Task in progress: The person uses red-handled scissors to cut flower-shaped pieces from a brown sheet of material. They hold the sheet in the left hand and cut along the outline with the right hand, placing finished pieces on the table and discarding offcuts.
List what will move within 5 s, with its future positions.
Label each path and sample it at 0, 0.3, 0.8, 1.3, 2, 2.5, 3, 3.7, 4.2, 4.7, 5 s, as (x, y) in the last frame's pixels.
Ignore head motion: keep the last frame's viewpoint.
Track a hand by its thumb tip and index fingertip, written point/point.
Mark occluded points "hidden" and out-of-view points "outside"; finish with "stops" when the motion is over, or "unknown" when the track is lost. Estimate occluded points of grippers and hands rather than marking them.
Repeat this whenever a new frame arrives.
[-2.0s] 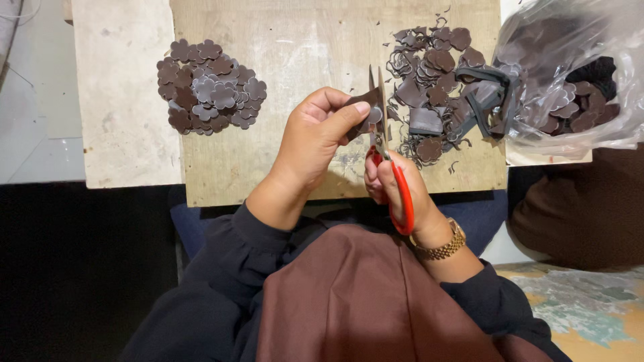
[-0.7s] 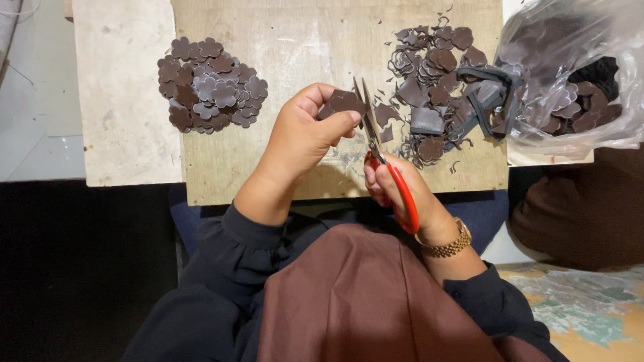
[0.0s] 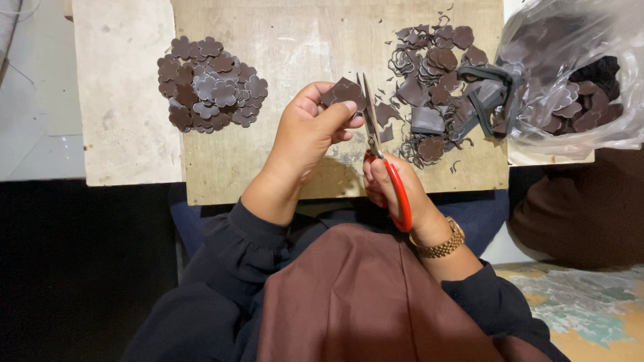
left hand: (350, 104)/(346, 92) (355, 111)/(351, 99) (358, 107)/(359, 108) (353, 106)/(355, 107) (356, 110)/(360, 105) (354, 104)/(359, 100) (351, 114)/(346, 111) (351, 116)/(339, 115) stops
right hand: (377, 162)/(371, 181) (380, 161)/(365, 179) (381, 157)/(358, 175) (381, 157)/(367, 179) (379, 164)/(361, 177) (385, 160)/(371, 179) (377, 175)/(357, 175) (380, 173)/(371, 186) stops

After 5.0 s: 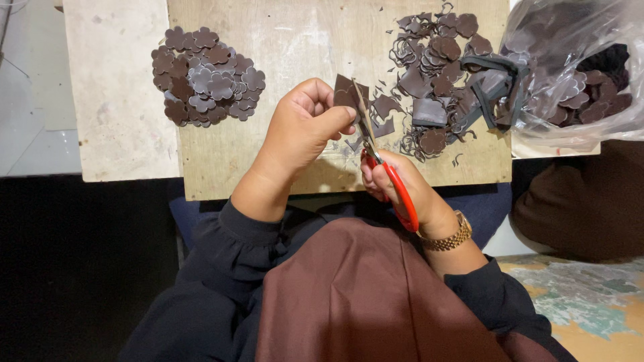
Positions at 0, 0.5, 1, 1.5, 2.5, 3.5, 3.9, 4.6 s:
left hand: (350, 109)/(338, 108) (355, 114)/(355, 108) (358, 113)/(357, 107) (357, 104)/(357, 100) (359, 111)/(356, 109) (362, 112)/(360, 109) (353, 104)/(353, 100) (346, 110)/(350, 112)
right hand: (377, 170)/(370, 182) (379, 171)/(358, 177) (381, 166)/(361, 174) (384, 165)/(363, 175) (389, 167)/(373, 182) (384, 162)/(373, 176) (379, 164)/(372, 180) (374, 173)/(360, 183)

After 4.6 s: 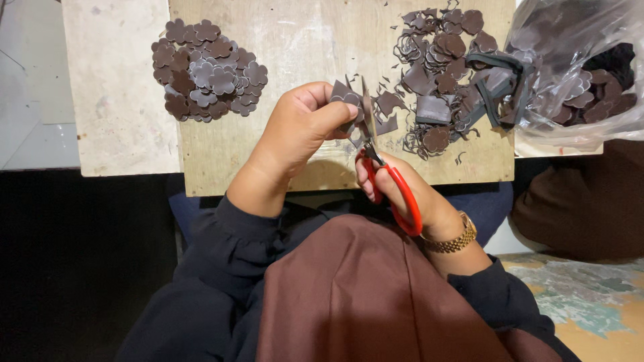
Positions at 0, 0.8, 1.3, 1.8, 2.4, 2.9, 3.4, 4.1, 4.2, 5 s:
brown piece with flower outline: (348, 105) (350, 102) (362, 95) (360, 95) (353, 102) (358, 99) (356, 98) (358, 105) stops
left hand: (350, 107)/(354, 108) (353, 107)/(354, 112) (361, 106)/(363, 112) (357, 104)/(359, 111) (352, 110)/(351, 119) (357, 104)/(356, 113) (357, 104)/(354, 104) (360, 109)/(358, 106) (364, 117)/(361, 113) (359, 110)/(357, 107)
right hand: (378, 171)/(363, 181) (383, 166)/(370, 183) (389, 162)/(369, 173) (390, 162)/(374, 177) (385, 168)/(377, 183) (384, 167)/(369, 178) (382, 162)/(368, 176) (383, 168)/(364, 176) (386, 170)/(359, 171) (383, 168)/(361, 177)

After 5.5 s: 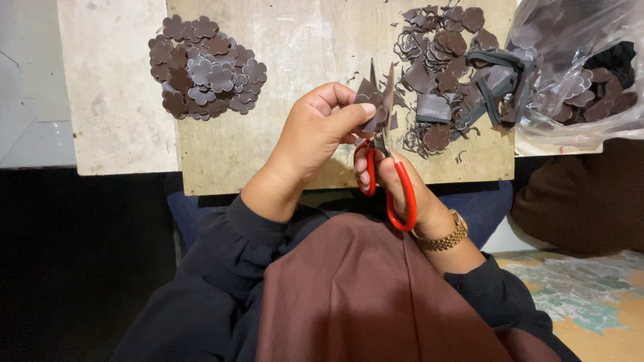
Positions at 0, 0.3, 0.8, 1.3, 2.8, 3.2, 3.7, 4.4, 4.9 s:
brown piece with flower outline: (370, 105) (373, 103) (373, 103) (374, 102) (348, 100) (350, 99) (348, 100) (342, 93) (343, 100)
left hand: (366, 108)/(362, 110) (372, 107)/(364, 113) (366, 105)/(360, 112) (370, 105)/(363, 113) (346, 91)/(339, 99) (350, 96)/(341, 96) (351, 97)/(343, 99) (345, 98)/(342, 85) (348, 107)/(338, 87)

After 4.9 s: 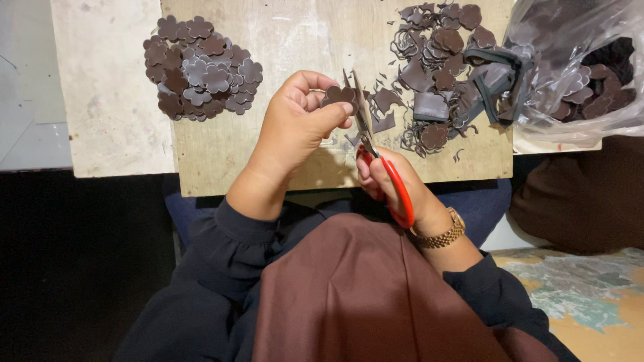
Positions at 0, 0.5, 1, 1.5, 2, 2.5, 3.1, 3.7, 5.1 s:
brown piece with flower outline: (340, 100) (338, 97) (340, 99) (340, 102) (339, 102) (343, 102) (350, 106) (355, 110) (365, 111)
left hand: (345, 106)/(335, 87) (343, 102)/(329, 83) (344, 104)/(330, 85) (343, 105)/(325, 88) (341, 105)/(325, 89) (347, 106)/(331, 92) (356, 113)/(350, 107) (354, 112)/(351, 112) (363, 112)/(358, 118)
right hand: (376, 160)/(366, 177) (374, 164)/(368, 179) (371, 168)/(360, 178) (376, 165)/(366, 180) (372, 165)/(363, 181) (375, 162)/(363, 179) (379, 162)/(362, 177) (382, 163)/(349, 155) (374, 154)/(359, 167)

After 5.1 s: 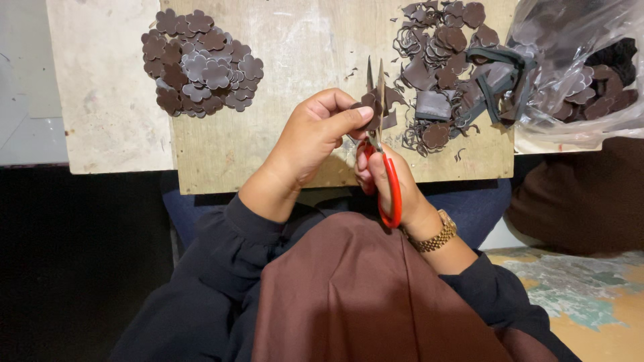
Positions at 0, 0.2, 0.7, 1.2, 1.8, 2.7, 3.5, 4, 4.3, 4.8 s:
red-handled scissors: (377, 144) (377, 144) (376, 144) (376, 144) (375, 146) (374, 144) (375, 143) (368, 149) (377, 143) (399, 129)
brown piece with flower outline: (367, 110) (367, 110) (364, 110) (360, 114) (355, 114) (351, 115) (336, 103) (333, 106) (329, 96) (329, 88)
left hand: (366, 110)/(360, 117) (364, 110)/(358, 116) (361, 105)/(361, 105) (358, 104)/(358, 107) (353, 106)/(352, 106) (351, 104)/(352, 106) (346, 106)/(351, 93) (344, 111)/(335, 79) (333, 97)/(328, 73) (322, 95)/(322, 74)
right hand: (376, 153)/(360, 166) (377, 155)/(363, 169) (381, 157)/(361, 171) (381, 158)/(366, 171) (379, 160)/(367, 174) (378, 160)/(371, 176) (377, 161)/(369, 171) (370, 171)/(364, 179) (380, 160)/(367, 173) (405, 140)/(387, 157)

